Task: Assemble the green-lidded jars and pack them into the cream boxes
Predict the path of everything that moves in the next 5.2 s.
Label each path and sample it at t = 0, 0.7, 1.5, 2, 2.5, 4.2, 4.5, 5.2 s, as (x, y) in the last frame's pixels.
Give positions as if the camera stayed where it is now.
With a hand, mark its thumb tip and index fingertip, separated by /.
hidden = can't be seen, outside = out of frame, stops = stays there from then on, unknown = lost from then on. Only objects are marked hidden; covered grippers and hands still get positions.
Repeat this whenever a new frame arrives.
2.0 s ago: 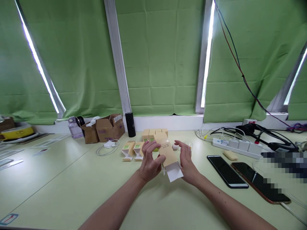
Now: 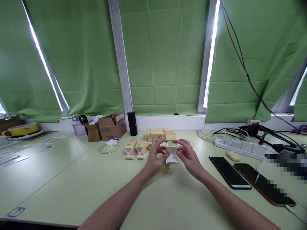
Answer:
left hand: (169, 153)/(167, 143) (168, 151)/(166, 144) (170, 153)/(169, 145) (176, 162)/(170, 140) unknown

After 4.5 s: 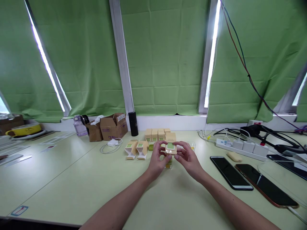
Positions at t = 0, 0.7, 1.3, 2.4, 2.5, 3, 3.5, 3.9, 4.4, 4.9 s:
cream box with green label: (171, 144) (170, 143) (170, 142) (160, 141) (159, 140) (156, 151) (158, 157) (158, 158) (159, 160) (164, 162)
clear jar with green lid: (169, 164) (169, 164) (169, 164) (169, 164) (169, 164) (169, 164) (165, 162) (170, 160) (170, 160) (174, 146)
left hand: (172, 154)/(167, 145) (171, 152)/(167, 145) (170, 153)/(167, 145) (164, 146)/(159, 141) (162, 145)/(157, 139) (156, 159)/(156, 149) (157, 161)/(155, 147) (156, 153)/(156, 155) (155, 150)/(157, 148) (160, 154)/(162, 148)
right hand: (175, 154)/(174, 145) (175, 153)/(173, 145) (175, 152)/(173, 145) (172, 165)/(171, 147) (172, 163)/(172, 147) (173, 166)/(172, 151) (173, 165)/(170, 155) (175, 163)/(173, 152) (175, 163)/(172, 153) (178, 149)/(181, 141)

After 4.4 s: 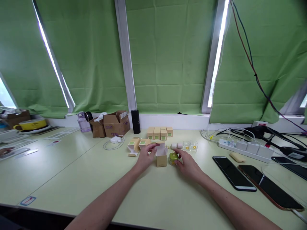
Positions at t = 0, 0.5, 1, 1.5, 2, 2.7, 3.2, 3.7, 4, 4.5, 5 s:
cream box with green label: (161, 157) (167, 160) (171, 165) (171, 165) (171, 167) (171, 167) stops
clear jar with green lid: (174, 158) (179, 143) (173, 150) (173, 151) (172, 156) (170, 159) (170, 161) (171, 160) (171, 160) (171, 160) hidden
left hand: (157, 147)/(160, 146) (163, 152)/(164, 146) (168, 155)/(170, 147) (165, 156)/(168, 146) (164, 157)/(168, 146) (164, 158)/(167, 146) (164, 158)/(167, 146) (165, 156)/(167, 146) (165, 155)/(166, 147) (170, 157)/(166, 149) (170, 158)/(165, 150)
right hand: (177, 161)/(174, 151) (181, 147)/(184, 139) (177, 154)/(178, 145) (177, 155)/(177, 146) (176, 161)/(173, 153) (174, 156)/(172, 160) (172, 156)/(171, 161) (180, 150)/(176, 150) (180, 151)/(179, 148) (176, 154)/(177, 150) (173, 156)/(175, 151)

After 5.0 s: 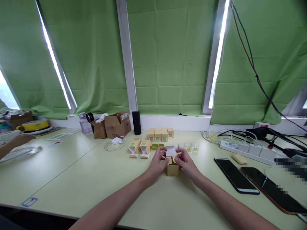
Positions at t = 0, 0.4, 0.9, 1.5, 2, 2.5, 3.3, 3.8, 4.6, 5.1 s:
left hand: (171, 159)/(166, 152) (171, 160)/(166, 152) (171, 159)/(169, 158) (168, 158)/(169, 157) (168, 162)/(169, 162) (167, 163)/(169, 165) (165, 159)/(169, 159) (161, 160)/(165, 160) (164, 162)/(167, 163) (162, 162)/(165, 165)
right hand: (175, 157)/(176, 153) (174, 158)/(176, 154) (177, 158)/(177, 152) (179, 160)/(178, 159) (180, 163)/(177, 162) (180, 164)/(177, 164) (182, 167)/(178, 162) (184, 160)/(182, 155) (184, 161)/(182, 157) (186, 168)/(182, 163)

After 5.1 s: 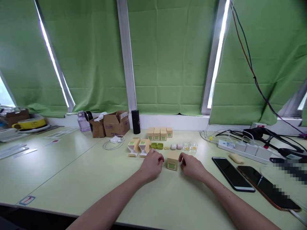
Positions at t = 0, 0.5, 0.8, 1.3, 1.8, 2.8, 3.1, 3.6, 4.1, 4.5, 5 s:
cream box with green label: (172, 162) (172, 160) (171, 149) (173, 135) (171, 137) (170, 135) stops
green square lid: (160, 146) (160, 146) (160, 146) (160, 146) (160, 146) (160, 146) (160, 146) (160, 146) (160, 146) (162, 145) (167, 149)
left hand: (160, 161)/(164, 164) (159, 160)/(162, 162) (159, 161)/(163, 162) (159, 160)/(162, 162) (159, 160)/(163, 161) (159, 161)/(163, 162) (159, 161)/(163, 161) (156, 154)/(159, 154) (158, 147)/(158, 141) (159, 149)/(162, 140) (165, 155)/(170, 147)
right hand: (184, 167)/(181, 162) (176, 166)/(174, 150) (173, 151)/(173, 141) (172, 133)/(174, 130) (173, 136)/(174, 131) unknown

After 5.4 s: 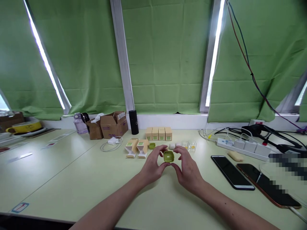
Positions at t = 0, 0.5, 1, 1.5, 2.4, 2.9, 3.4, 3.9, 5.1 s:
green square lid: (168, 156) (170, 157) (167, 159) (170, 158) (163, 148) (160, 146) (160, 146) (159, 146) (163, 149)
left hand: (169, 162)/(167, 148) (170, 161)/(165, 150) (165, 151)/(164, 158) (166, 154)/(166, 156) (164, 154)/(163, 144) (160, 149)/(161, 144) (159, 149)/(161, 145) (159, 149)/(160, 144) (163, 152)/(164, 145)
right hand: (175, 163)/(174, 152) (176, 162)/(175, 153) (174, 163)/(172, 150) (171, 164)/(173, 155) (172, 163)/(173, 155) (173, 153)/(169, 148) (167, 147)/(165, 147) (174, 151)/(169, 153) (174, 151)/(173, 151)

